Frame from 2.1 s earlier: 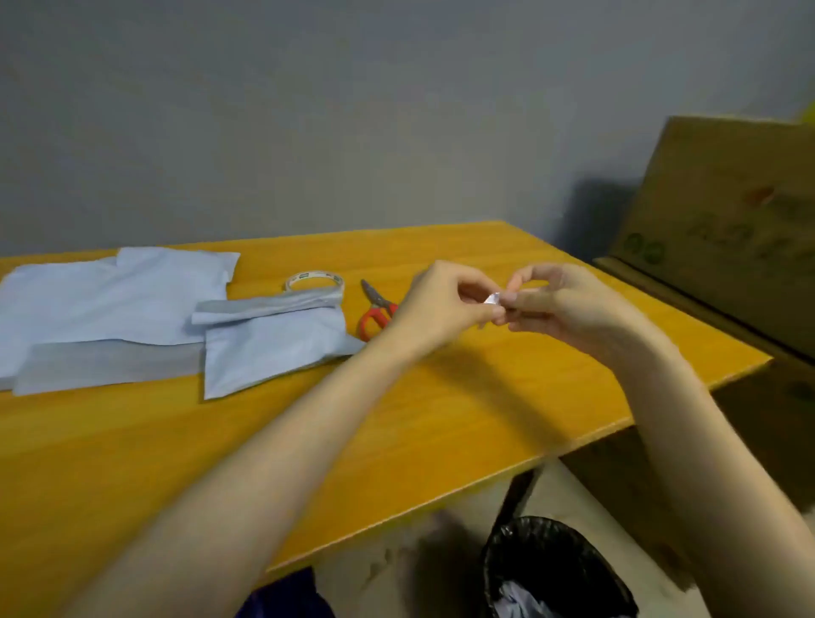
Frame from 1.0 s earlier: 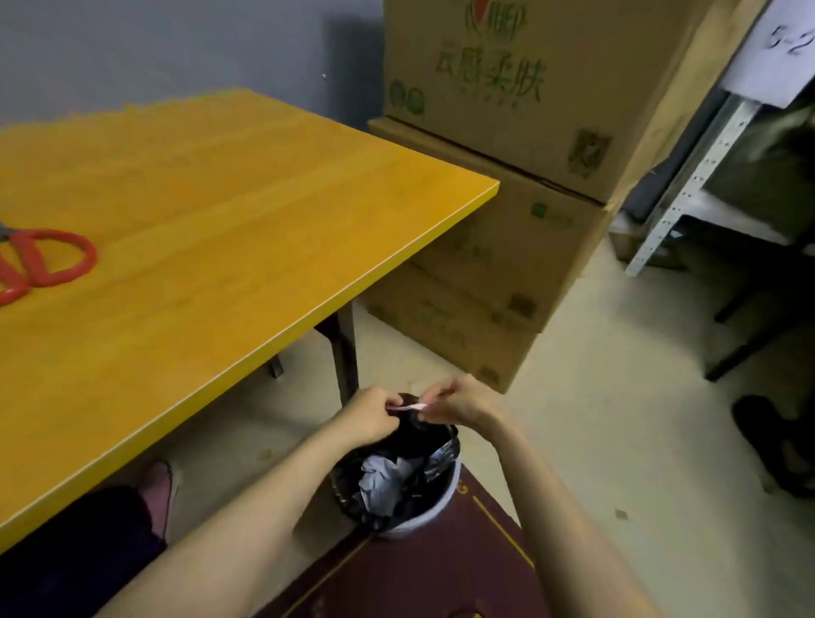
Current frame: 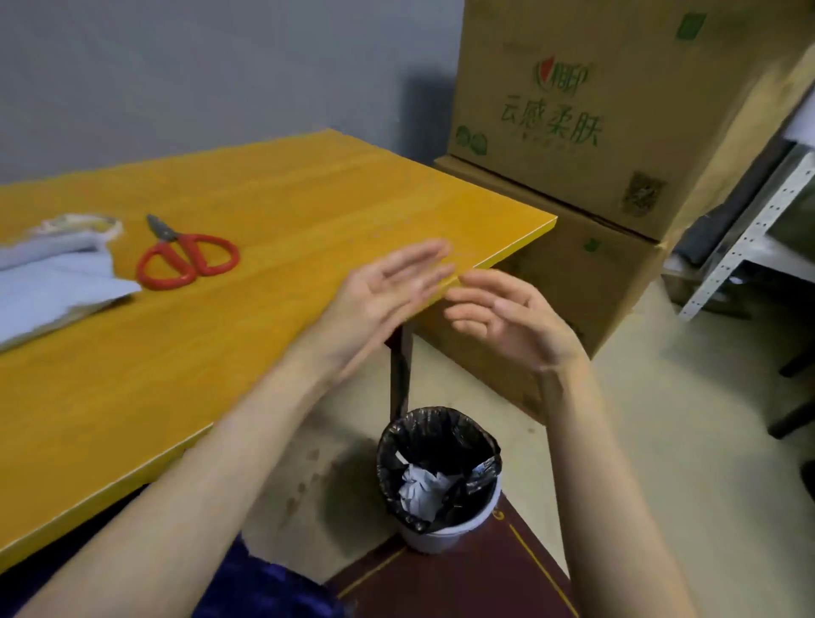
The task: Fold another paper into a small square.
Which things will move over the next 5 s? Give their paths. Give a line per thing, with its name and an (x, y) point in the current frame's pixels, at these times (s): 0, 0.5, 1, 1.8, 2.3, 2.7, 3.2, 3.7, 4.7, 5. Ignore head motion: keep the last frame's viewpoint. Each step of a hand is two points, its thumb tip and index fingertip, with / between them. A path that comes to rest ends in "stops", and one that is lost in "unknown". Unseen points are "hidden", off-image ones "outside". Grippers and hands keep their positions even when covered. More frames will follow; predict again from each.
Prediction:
small white mailer bag: (53, 288) (53, 288) (53, 288) outside outside outside outside outside outside outside
left hand: (431, 286)/(445, 246) (13, 203)/outside outside outside outside outside outside outside outside outside
right hand: (481, 294)/(449, 271) (142, 210)/(141, 163) (63, 211)/(93, 206) (69, 213)/(76, 185) (58, 204)/(54, 194) (56, 191)/(46, 188) (46, 221)/(41, 223) (50, 214)/(33, 206) (42, 185)/(41, 177) (36, 187)/(38, 183)

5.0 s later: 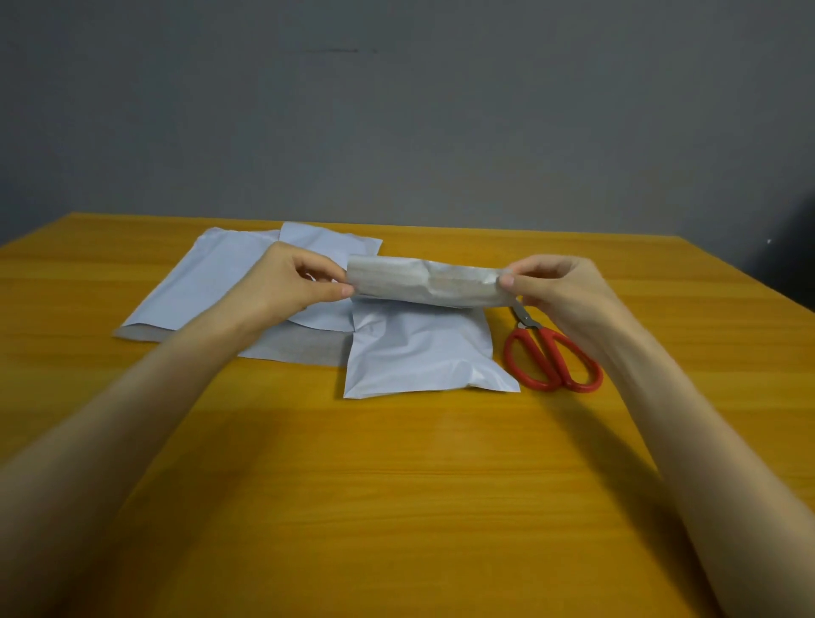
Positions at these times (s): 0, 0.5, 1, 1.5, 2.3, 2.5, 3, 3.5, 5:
small white mailer bag: (423, 329) (422, 346) (426, 346) (428, 346) (426, 349) (425, 350) (422, 351) (424, 350) (413, 351)
left hand: (355, 284)/(356, 281) (357, 291)/(357, 305) (360, 340)/(359, 327) (364, 342)/(364, 320) (360, 354)/(360, 335) (361, 360)/(359, 341) (362, 380)/(358, 361) (381, 379)/(360, 358) (346, 338)/(329, 382)
right hand: (493, 277)/(495, 273) (493, 306)/(497, 301) (494, 323)/(502, 319) (507, 328)/(529, 305) (493, 323)/(502, 325) (495, 349)/(516, 331) (480, 351)/(509, 337) (471, 353)/(498, 336) (473, 349)/(496, 334)

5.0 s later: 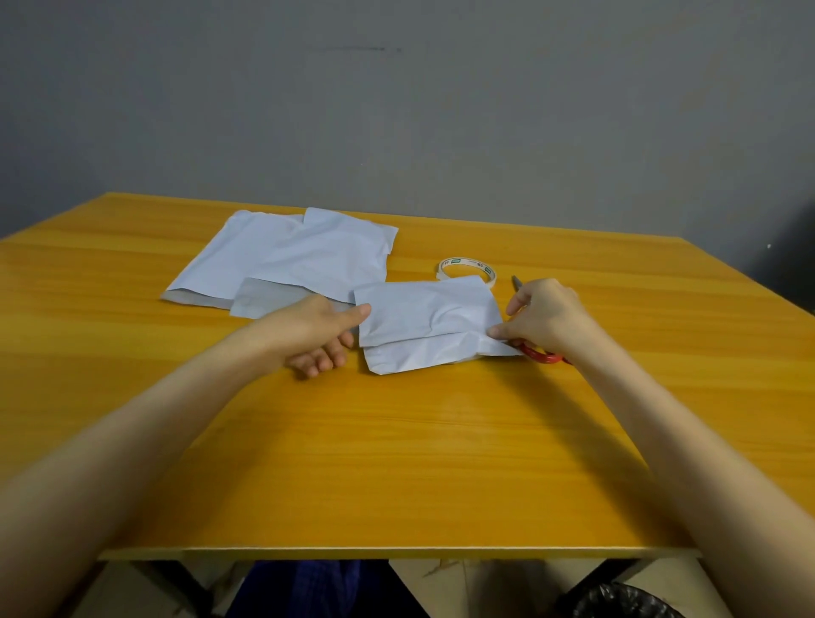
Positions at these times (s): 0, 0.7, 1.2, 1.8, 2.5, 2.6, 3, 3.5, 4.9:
small white mailer bag: (428, 324) (431, 325) (418, 325) (415, 326) (417, 324) (417, 324) (414, 325) (423, 325) (405, 322)
left hand: (370, 306)/(352, 346) (388, 333)/(365, 334) (361, 337)/(328, 323) (365, 336)/(370, 340) (368, 339)/(375, 339) (367, 340)/(375, 341) (368, 345)/(373, 344) (350, 340)/(369, 342) (342, 338)/(359, 332)
right hand: (483, 324)/(504, 311) (486, 327)/(506, 321) (496, 329)/(509, 334) (478, 323)/(483, 345) (484, 336)/(473, 349) (480, 326)/(474, 348) (468, 341)/(484, 334) (483, 313)/(491, 330) (365, 391)/(368, 327)

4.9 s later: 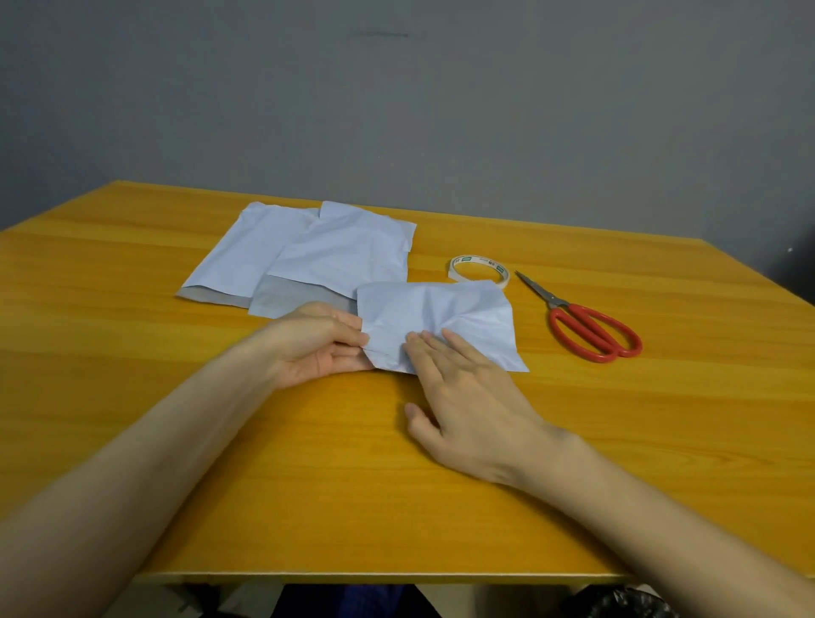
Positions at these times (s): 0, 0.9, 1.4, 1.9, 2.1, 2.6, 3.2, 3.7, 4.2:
small white mailer bag: (437, 326) (437, 327) (438, 329) (436, 328) (432, 330) (428, 328) (441, 332) (456, 327) (470, 316)
white tape roll: (478, 271) (478, 271) (478, 271) (478, 271) (478, 271) (478, 271) (478, 271) (477, 270) (532, 275)
left hand: (369, 341)/(385, 334) (390, 342)/(390, 336) (389, 342)/(391, 334) (390, 342)/(392, 335) (387, 341)/(386, 333) (380, 337)/(378, 333) (370, 328)/(352, 343) (499, 390)/(491, 308) (480, 355)/(508, 305)
right hand: (401, 401)/(398, 331) (417, 400)/(444, 361) (445, 388)/(468, 334) (474, 381)/(488, 318) (484, 382)/(491, 337) (488, 341)/(503, 328) (503, 332)/(511, 328) (481, 281)/(467, 276) (534, 272)/(524, 257)

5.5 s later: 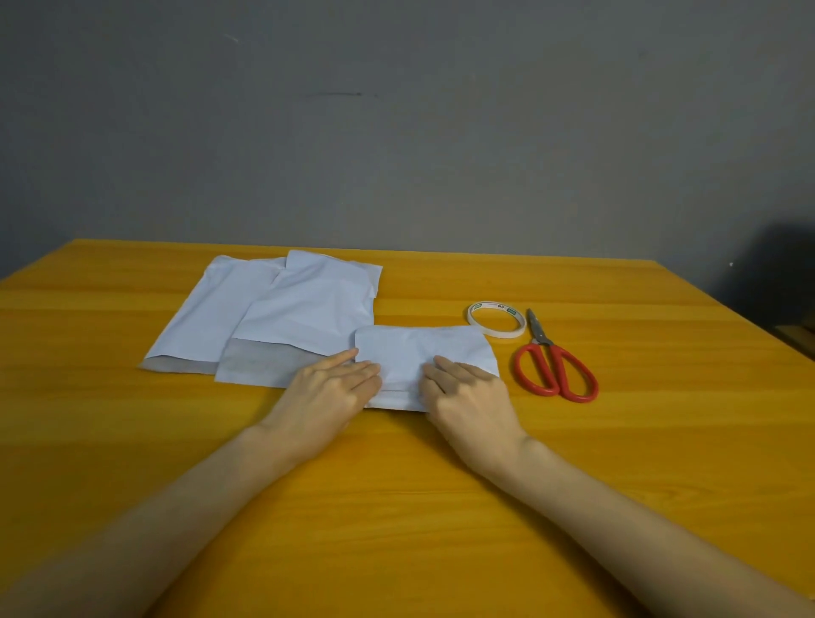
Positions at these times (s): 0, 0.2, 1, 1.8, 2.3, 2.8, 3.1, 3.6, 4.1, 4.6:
small white mailer bag: (424, 366) (426, 367) (424, 351) (418, 303) (454, 291) (446, 290) stops
white mailer bag with wide gray flap: (308, 316) (308, 316) (308, 316) (308, 316) (308, 316) (308, 316) (308, 316) (308, 316) (324, 327) (352, 396)
left hand: (336, 413)/(372, 386) (336, 415)/(373, 387) (339, 389)/(361, 364) (429, 329)/(423, 296) (439, 313)/(444, 288) (437, 317)/(426, 293) (422, 336)/(414, 301) (276, 318)/(273, 286) (278, 341)/(280, 307) (346, 366)/(368, 317)
right hand: (440, 413)/(431, 396) (457, 431)/(446, 389) (472, 385)/(492, 384) (431, 324)/(426, 296) (450, 311)/(450, 284) (440, 311)/(443, 283) (446, 322)/(442, 277) (342, 342)/(333, 306) (345, 373)/(340, 346) (371, 440)/(398, 431)

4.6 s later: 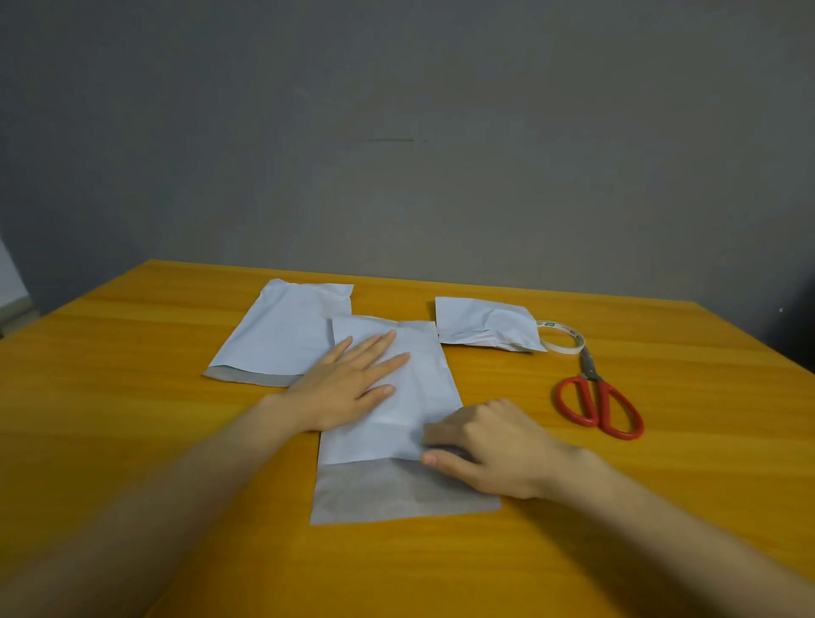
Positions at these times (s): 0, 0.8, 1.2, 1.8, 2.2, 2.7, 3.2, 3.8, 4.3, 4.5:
white mailer bag with wide gray flap: (395, 415) (388, 389) (390, 392) (382, 422) (361, 447) (376, 438) (394, 430) (397, 418) (401, 413) (404, 415)
left hand: (394, 384)/(413, 341) (402, 355)/(409, 315) (339, 341)/(357, 311) (342, 373)/(321, 369) (351, 319)/(340, 338) (358, 324)/(345, 337) (354, 347)/(346, 347) (346, 362)/(335, 373) (335, 396)/(328, 404) (323, 379)/(319, 391)
right hand: (419, 455)/(439, 452) (393, 365)/(403, 323) (439, 355)/(429, 327) (437, 379)/(443, 360) (443, 342)/(449, 355) (448, 337)/(451, 357) (454, 358)/(453, 370) (454, 371)/(458, 392) (462, 399)/(469, 420) (466, 395)/(476, 414)

